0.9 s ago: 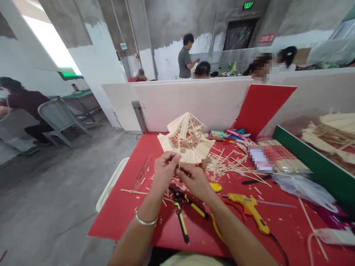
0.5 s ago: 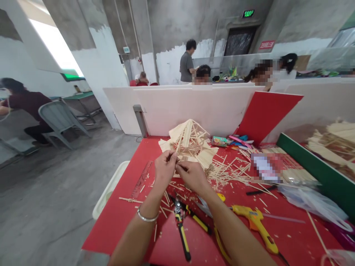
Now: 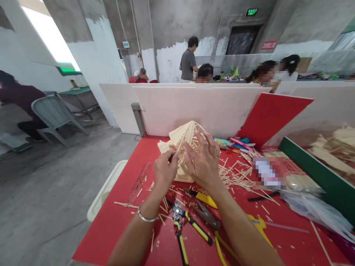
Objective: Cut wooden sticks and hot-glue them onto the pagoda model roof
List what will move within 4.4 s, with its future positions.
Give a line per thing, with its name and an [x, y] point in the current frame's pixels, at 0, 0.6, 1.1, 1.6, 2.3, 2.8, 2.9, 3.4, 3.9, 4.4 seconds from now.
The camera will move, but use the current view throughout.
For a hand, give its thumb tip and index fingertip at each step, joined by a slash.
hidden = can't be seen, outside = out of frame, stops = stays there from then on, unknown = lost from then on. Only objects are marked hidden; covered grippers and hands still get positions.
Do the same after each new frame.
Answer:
short wooden stick: [180, 143] [181, 144] [181, 144] [181, 145] [182, 145] [180, 154] [184, 173] [183, 197] [163, 198] [170, 199]
black and yellow cutting pliers: [183, 223] [183, 223] [183, 223] [183, 223] [183, 223] [183, 223] [183, 223] [181, 227] [196, 231] [192, 231]
left hand: [177, 154]/[179, 155] [178, 155]/[180, 156] [180, 153]/[182, 152] [180, 153]/[182, 153] [181, 152]/[182, 155] [178, 167]/[180, 168] [183, 182]/[184, 182] [180, 211]/[182, 214] [159, 211]/[161, 217] [165, 214]/[166, 220]
right hand: [186, 154]/[183, 142] [185, 151]/[183, 140] [185, 152]/[183, 140] [189, 154]/[183, 141] [189, 154]/[183, 141] [209, 168]/[203, 154] [214, 184]/[207, 174] [180, 251]/[190, 213] [205, 235]/[195, 239] outside/[185, 224]

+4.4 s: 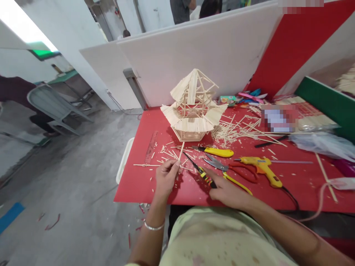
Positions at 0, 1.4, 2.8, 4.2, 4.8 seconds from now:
short wooden stick: [181, 151] [191, 159] hidden [199, 157] [199, 162]
black and yellow cutting pliers: [204, 174] [201, 175] [211, 179] [201, 176] [201, 176]
left hand: [179, 162]/[180, 167] [188, 166]/[187, 174] [190, 163]/[185, 152] [202, 158]/[200, 158] [204, 161]/[206, 163]
right hand: [213, 194]/[197, 170] [209, 188]/[196, 169] [224, 198]/[209, 191] [240, 184]/[235, 165] [220, 181]/[220, 161]

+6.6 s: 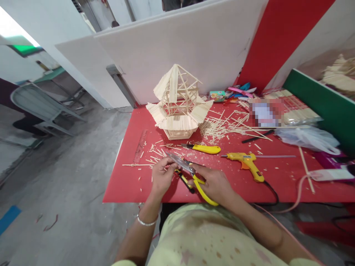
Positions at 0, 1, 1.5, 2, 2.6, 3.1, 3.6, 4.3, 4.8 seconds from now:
short wooden stick: [174, 163] [175, 159] [176, 152] [167, 149] [161, 117] [166, 96] [166, 93] stops
scissors with yellow and red handles: [194, 173] [211, 166] stops
yellow hot glue gun: [246, 161] [246, 161] [246, 159] [249, 157] hidden [196, 16] [183, 47] [179, 57] [179, 56]
left hand: [176, 163]/[179, 163] [177, 160]/[177, 158] [178, 160]/[177, 158] [172, 157]/[172, 158] [162, 121]/[165, 125] [167, 102]/[170, 110] [169, 96]/[171, 106] [170, 94]/[173, 104] [169, 93]/[173, 104]
right hand: [190, 181]/[189, 166] [213, 173]/[216, 161] [252, 167]/[255, 160] [253, 164]/[254, 162] [286, 6]/outside [200, 38]/[214, 9] [191, 58]/[195, 40] [191, 61]/[191, 49] [193, 60]/[192, 47]

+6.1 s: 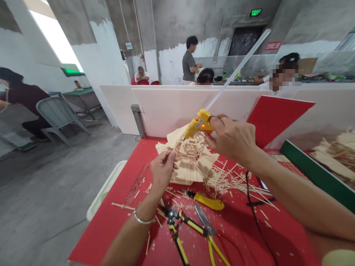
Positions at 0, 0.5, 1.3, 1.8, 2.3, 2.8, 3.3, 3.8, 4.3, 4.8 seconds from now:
short wooden stick: [176, 146] [189, 206] [186, 231] [184, 229] [183, 232] [177, 232] [176, 231] [171, 225] stops
scissors with yellow and red handles: [211, 233] [211, 233] [211, 233] [213, 236] [211, 256] [196, 246] [194, 246] [186, 243] [187, 247] [190, 245]
yellow hot glue gun: [200, 123] [255, 228] [255, 242] stops
left hand: [175, 153]/[176, 156] [189, 214]/[189, 215] [188, 239]/[189, 240] [183, 232]/[185, 228] [183, 235]/[184, 230] [182, 233]/[181, 229] [181, 232]/[181, 231] [174, 228]/[173, 224] [176, 231]/[175, 228] [175, 230]/[173, 225]
right hand: [209, 135]/[212, 121] [247, 235]/[260, 238] [189, 231]/[183, 234] [229, 265]/[223, 237] outside/[210, 241] [191, 259]/[194, 231] [186, 262]/[190, 231] [179, 261]/[183, 228] [180, 258]/[183, 229] [182, 256]/[186, 230]

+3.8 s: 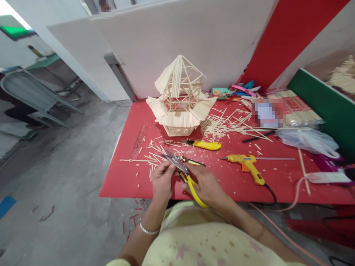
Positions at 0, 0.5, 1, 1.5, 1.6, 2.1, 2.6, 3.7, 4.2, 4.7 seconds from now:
short wooden stick: [172, 163] [173, 164] [175, 163] [171, 162] [172, 161] [190, 158] [186, 158] [171, 159] [170, 160] [170, 162]
scissors with yellow and red handles: [187, 172] [187, 174] [190, 173] [191, 172] [198, 169] [221, 174] [214, 175] stops
yellow utility knife: [205, 145] [205, 145] [205, 145] [205, 145] [205, 145] [205, 145] [205, 145] [192, 161] [192, 163] [192, 164]
left hand: [175, 164]/[175, 163] [177, 165]/[176, 165] [176, 165]/[175, 164] [173, 163]/[175, 164] [173, 163]/[175, 163] [190, 166]/[187, 158] [189, 165]/[187, 158] [176, 158]/[179, 155] [176, 160]/[179, 161] [175, 162]/[179, 166]
right hand: [183, 184]/[184, 165] [183, 183]/[184, 166] [185, 182]/[187, 166] [188, 181]/[191, 163] [196, 176]/[201, 160] [227, 180]/[227, 169] [245, 169]/[242, 165] [195, 167]/[192, 155] [194, 169]/[192, 157] [195, 171]/[193, 159]

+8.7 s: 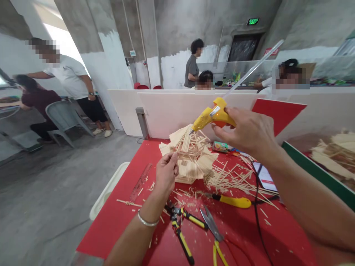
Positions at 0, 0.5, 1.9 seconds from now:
yellow hot glue gun: [214, 115] [199, 119] [195, 124]
left hand: [178, 153]/[177, 157] [181, 150]/[181, 152] [182, 148]/[182, 150]
right hand: [214, 126]/[223, 116] [204, 128]/[211, 116] [205, 131]/[205, 121]

